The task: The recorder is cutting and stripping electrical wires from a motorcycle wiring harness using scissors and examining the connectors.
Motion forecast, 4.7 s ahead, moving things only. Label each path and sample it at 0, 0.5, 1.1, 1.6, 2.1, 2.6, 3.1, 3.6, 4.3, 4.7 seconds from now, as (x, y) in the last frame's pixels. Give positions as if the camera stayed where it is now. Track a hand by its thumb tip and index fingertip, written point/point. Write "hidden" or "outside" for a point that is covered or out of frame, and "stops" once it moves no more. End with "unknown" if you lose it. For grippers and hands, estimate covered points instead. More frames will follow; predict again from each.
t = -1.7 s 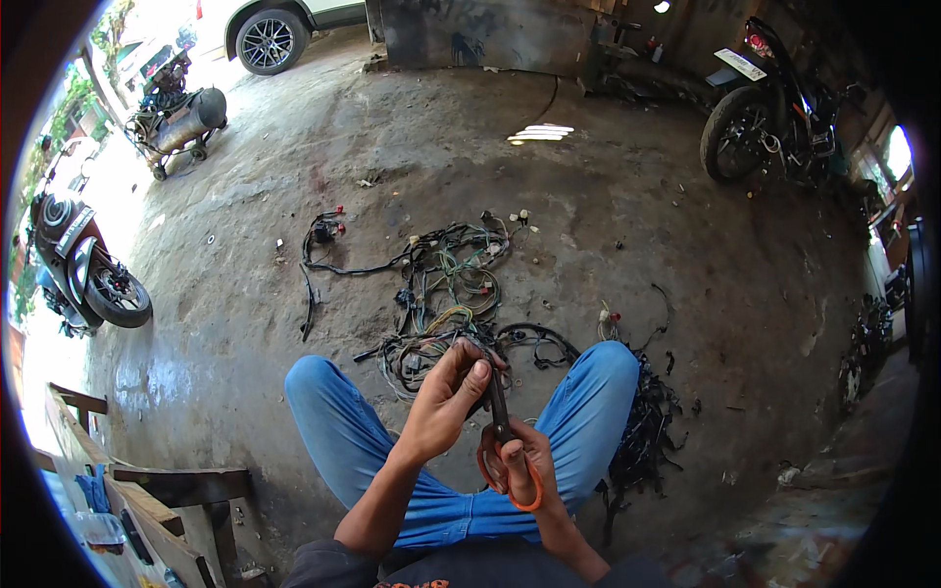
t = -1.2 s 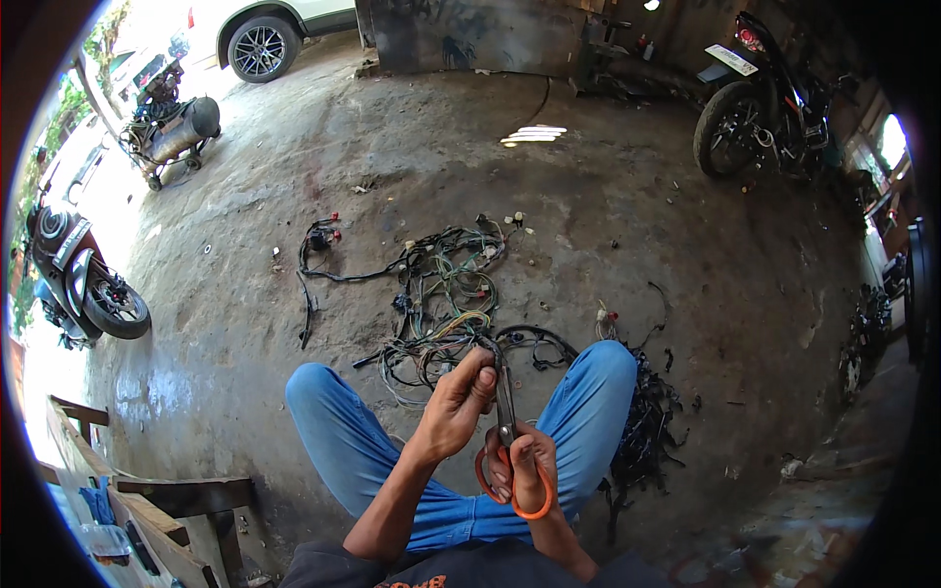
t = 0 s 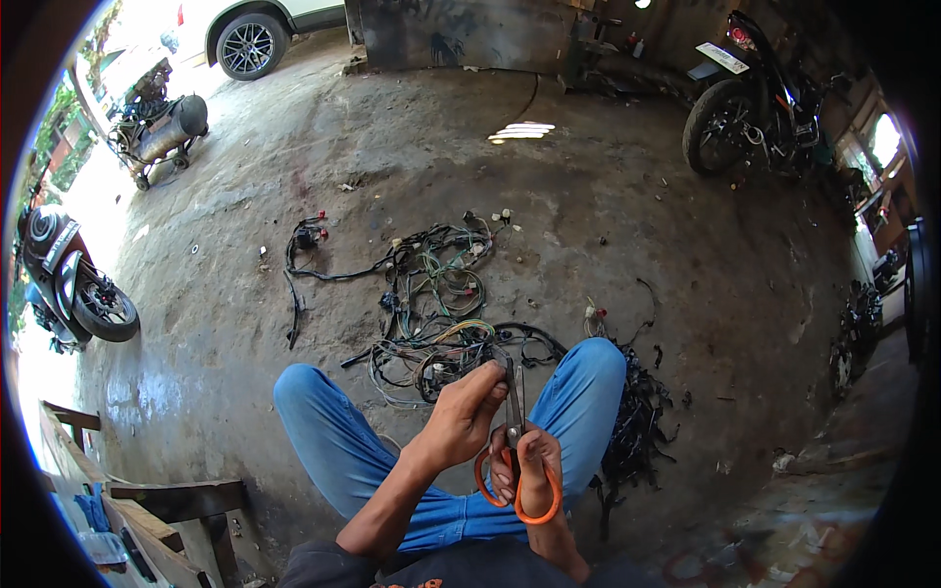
orange-handled scissors: (515, 442) (522, 436) (517, 438) (502, 424) (507, 424) (489, 382) (483, 410) stops
black wire sleeve piece: hidden hidden hidden hidden hidden (446, 411) (448, 393) (469, 378) (396, 387) (364, 390)
left hand: (503, 389)/(501, 387) (501, 387)/(502, 379) (486, 391)/(499, 374) (485, 375)/(486, 367) (478, 395)/(483, 388) (404, 338)/(443, 318) (372, 320)/(408, 302) (445, 347)/(455, 328) (456, 403)/(454, 403) (319, 391)/(340, 402)
right hand: (532, 435)/(496, 450) (551, 425)/(498, 447) (545, 432)/(493, 449) (537, 400)/(478, 433) (545, 385)/(492, 416) (478, 373)/(501, 374) (453, 400)/(468, 392) (467, 402)/(486, 378) (547, 341)/(543, 340) (586, 271)/(576, 268)

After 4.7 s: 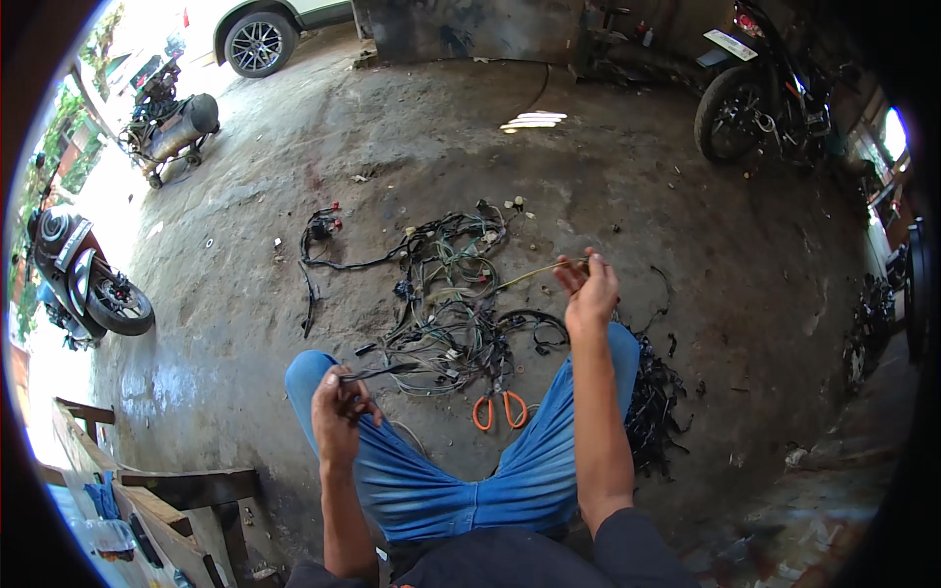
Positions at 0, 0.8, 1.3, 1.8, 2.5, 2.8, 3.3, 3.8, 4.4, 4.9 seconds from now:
tangled motorcycle wiring harness: (448, 291) (450, 289) (444, 284) (430, 287) (438, 279) (439, 278) (435, 280) (434, 283) stops
left hand: (330, 374)/(351, 385) (570, 375)/(569, 364) (411, 314)/(430, 292) (449, 346)/(464, 314) (448, 347)/(471, 347) (433, 350)/(460, 317) (462, 378)/(446, 328) (448, 333)/(464, 330) (420, 312)/(424, 299) (441, 324)/(437, 305)
right hand: (596, 255)/(587, 252) (547, 248)/(542, 250) (541, 325)/(540, 324) (462, 363)/(467, 346) (500, 380)/(488, 395) (475, 398)/(467, 397) (470, 341)/(466, 334) (457, 322)/(453, 310) (475, 404)/(500, 388) (453, 331)/(451, 321)

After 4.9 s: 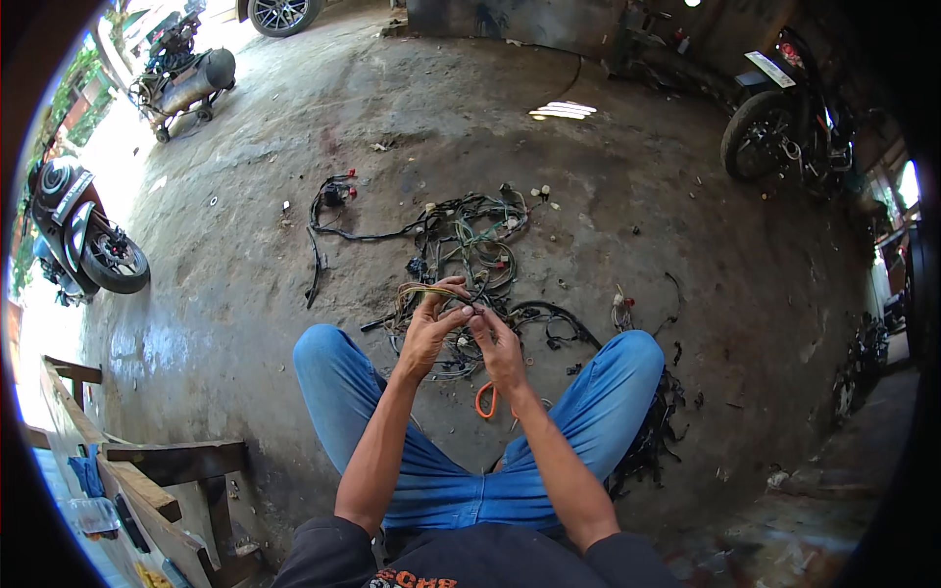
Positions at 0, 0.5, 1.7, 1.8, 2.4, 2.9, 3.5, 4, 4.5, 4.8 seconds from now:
orange-handled scissors: (491, 391) (491, 391) (495, 389) (514, 384) (505, 383) (496, 417) (528, 412) (526, 407) (519, 404) (535, 398)
tangled motorcycle wiring harness: (460, 272) (464, 277) (458, 273) (469, 270) (462, 269) (465, 271) (485, 270) stops
left hand: (467, 310)/(464, 290) (407, 245)/(402, 239) (459, 327)/(471, 332) (460, 340)/(471, 341) (452, 350)/(456, 337) (450, 332)/(446, 314) (478, 352)/(490, 318) (485, 353)/(498, 333) (488, 350)/(498, 327) (511, 349)/(523, 333)
right hand: (478, 319)/(475, 307) (491, 328)/(487, 318) (488, 379)/(502, 365) (488, 394)/(509, 375) (493, 397)/(515, 368) (496, 409)/(484, 421) (531, 411)/(491, 424) (536, 405)/(493, 427) (514, 409)/(484, 415) (530, 401)/(497, 408)

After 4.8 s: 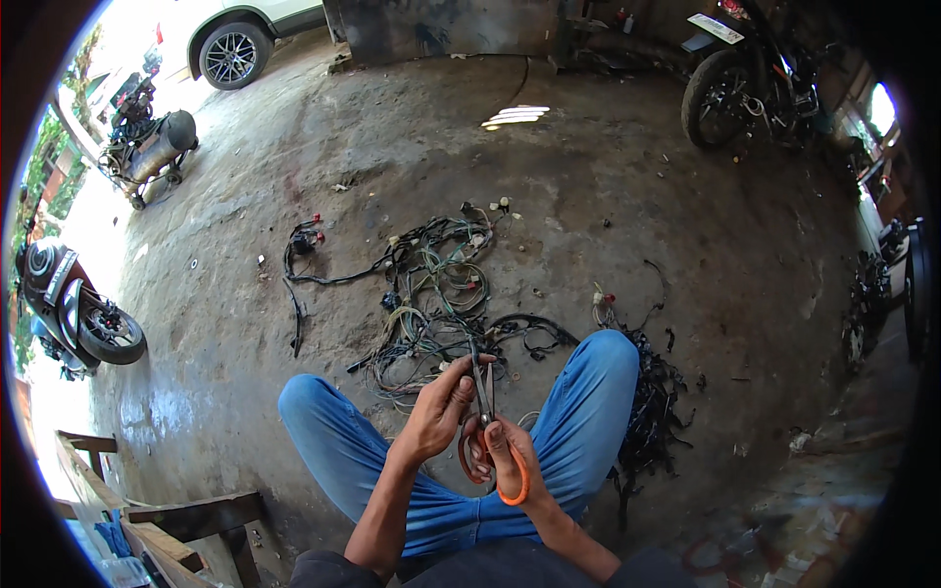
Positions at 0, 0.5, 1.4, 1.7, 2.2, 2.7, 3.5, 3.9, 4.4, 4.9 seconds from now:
orange-handled scissors: (488, 428) (509, 435) (514, 425) (512, 427) (497, 439) (510, 438) (516, 428) (504, 427) (500, 428) (483, 420)
left hand: (472, 377)/(485, 358) (492, 386)/(509, 354) (497, 392)/(499, 363) (494, 394)/(496, 365) (479, 366)/(495, 359) (496, 374)/(496, 374) (491, 365)/(491, 381) (476, 362)/(480, 366) (481, 350)/(489, 366) (456, 356)/(465, 356)
right hand: (496, 426)/(468, 435) (519, 430)/(486, 443) (548, 403)/(495, 431) (546, 407)/(496, 439) (513, 431)/(481, 454) (524, 430)/(493, 452) (528, 420)/(499, 438) (507, 433)/(484, 437) (487, 446)/(496, 438) (478, 417)/(474, 436)

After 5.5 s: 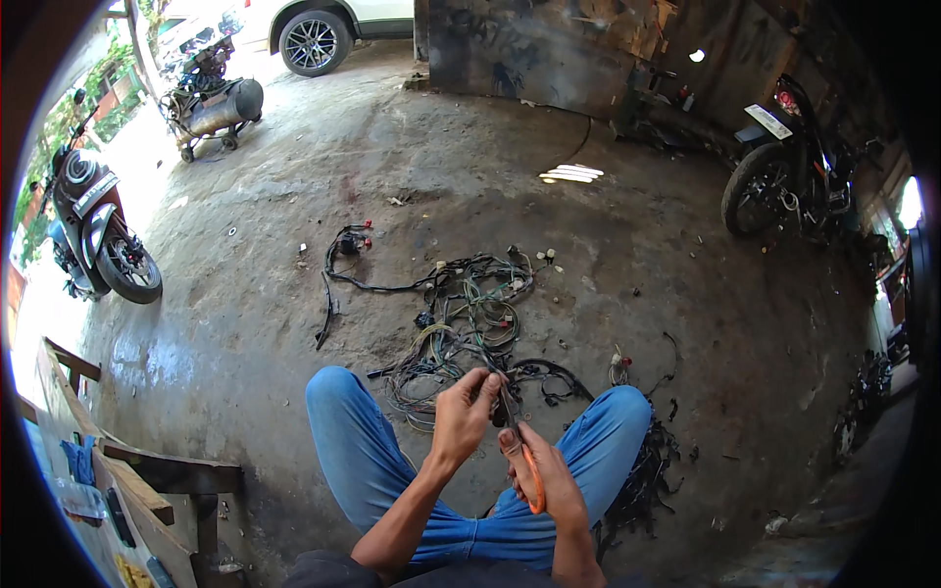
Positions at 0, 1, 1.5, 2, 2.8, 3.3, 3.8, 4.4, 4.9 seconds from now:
orange-handled scissors: (516, 440) (525, 439) (532, 442) (537, 449) (538, 459) (533, 458) (531, 452) (538, 453) (539, 460)
left hand: (492, 377)/(500, 380) (512, 367)/(525, 377) (521, 375)/(530, 384) (523, 383)/(536, 392) (508, 382)/(525, 387) (506, 386)/(521, 391) (521, 385)/(512, 397) (528, 392)/(525, 404) (529, 407)/(521, 414)
right hand: (503, 436)/(506, 448) (536, 437)/(509, 447) (528, 447)/(520, 467) (556, 444)/(522, 465) (582, 441)/(517, 475) (545, 459)/(515, 473) (510, 464)/(525, 457) (543, 456)/(518, 463) (571, 437)/(521, 468)

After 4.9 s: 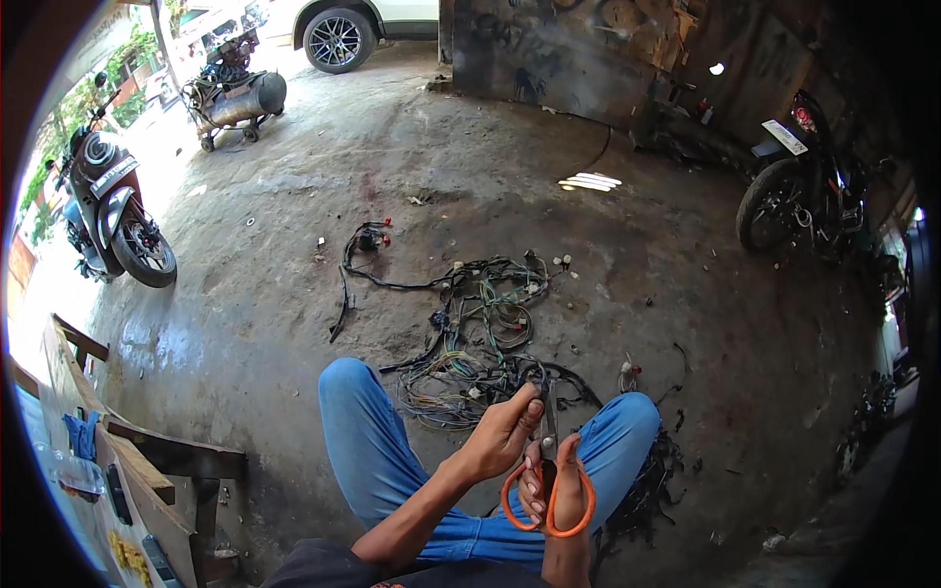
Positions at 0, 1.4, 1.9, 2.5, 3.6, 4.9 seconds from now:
tangled motorcycle wiring harness: (479, 329) (491, 326) (500, 326) (503, 324) stops
left hand: (542, 404)/(533, 412) (530, 416)/(536, 415) (540, 394)/(553, 380) (538, 397)/(552, 378) (538, 412)/(559, 394) (527, 431)/(519, 418)
right hand: (581, 436)/(531, 464) (555, 444)/(529, 469) (539, 463)/(519, 478) (541, 459)/(517, 472) (552, 454)/(525, 472) (533, 453)/(541, 478)

